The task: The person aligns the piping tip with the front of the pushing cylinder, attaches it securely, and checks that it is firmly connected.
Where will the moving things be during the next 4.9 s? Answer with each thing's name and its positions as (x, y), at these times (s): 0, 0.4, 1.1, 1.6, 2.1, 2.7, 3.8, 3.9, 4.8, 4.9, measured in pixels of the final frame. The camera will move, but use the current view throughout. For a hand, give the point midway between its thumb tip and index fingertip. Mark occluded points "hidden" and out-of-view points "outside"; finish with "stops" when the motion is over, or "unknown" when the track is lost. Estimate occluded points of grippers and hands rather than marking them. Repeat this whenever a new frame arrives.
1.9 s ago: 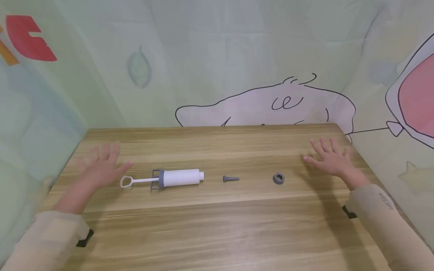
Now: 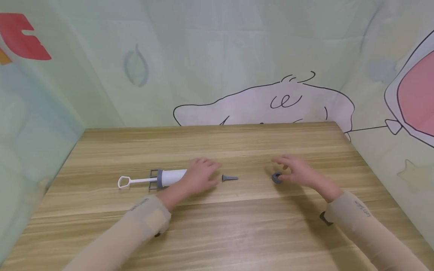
narrow gray piping tip: (229, 178) (229, 178) (230, 178) (230, 178) (229, 178) (231, 175) (239, 172) (239, 173) (243, 172) (244, 172)
gray coupler ring: (277, 178) (277, 178) (276, 177) (275, 173) (273, 171) (270, 170) (252, 170) (250, 171) (241, 174) (239, 174)
left hand: (213, 172) (217, 175) (219, 176) (218, 178) (217, 178) (219, 176) (227, 174) stops
right hand: (266, 168) (264, 173) (266, 177) (265, 173) (264, 171) (261, 170) (242, 171) (242, 171) (233, 173) (232, 174)

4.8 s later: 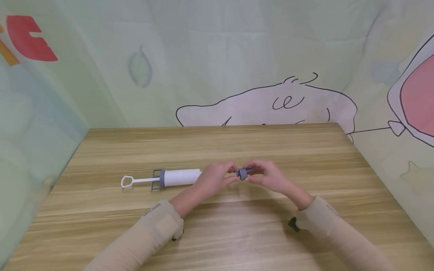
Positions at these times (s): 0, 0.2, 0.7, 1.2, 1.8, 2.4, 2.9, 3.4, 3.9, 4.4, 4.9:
narrow gray piping tip: (245, 172) (245, 172) (246, 172) (246, 172) (245, 174) (249, 174) (252, 174) stops
left hand: (230, 176) (230, 176) (230, 175) (231, 174) (227, 177) (220, 176) (203, 171) (187, 175) (180, 176) (179, 178) (184, 176)

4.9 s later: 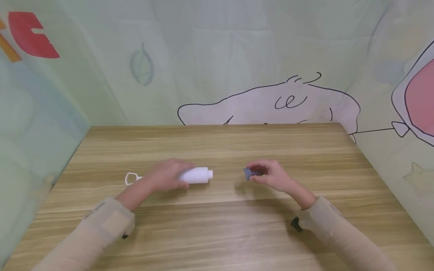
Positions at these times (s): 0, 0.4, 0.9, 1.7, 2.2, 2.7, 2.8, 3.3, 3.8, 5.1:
white piping cylinder with plunger: (185, 176) (193, 177) (201, 179) (204, 178) stops
narrow gray piping tip: (254, 173) (250, 173) (242, 173) (239, 174) (241, 174) (239, 175) (240, 175) (242, 175) stops
gray coupler ring: (248, 173) (243, 173) (235, 174) stops
left hand: (185, 175) (193, 176) (201, 178) (204, 179) stops
right hand: (240, 172) (236, 173) (228, 173) (222, 175) (223, 175) (223, 170) (224, 170) (224, 177) stops

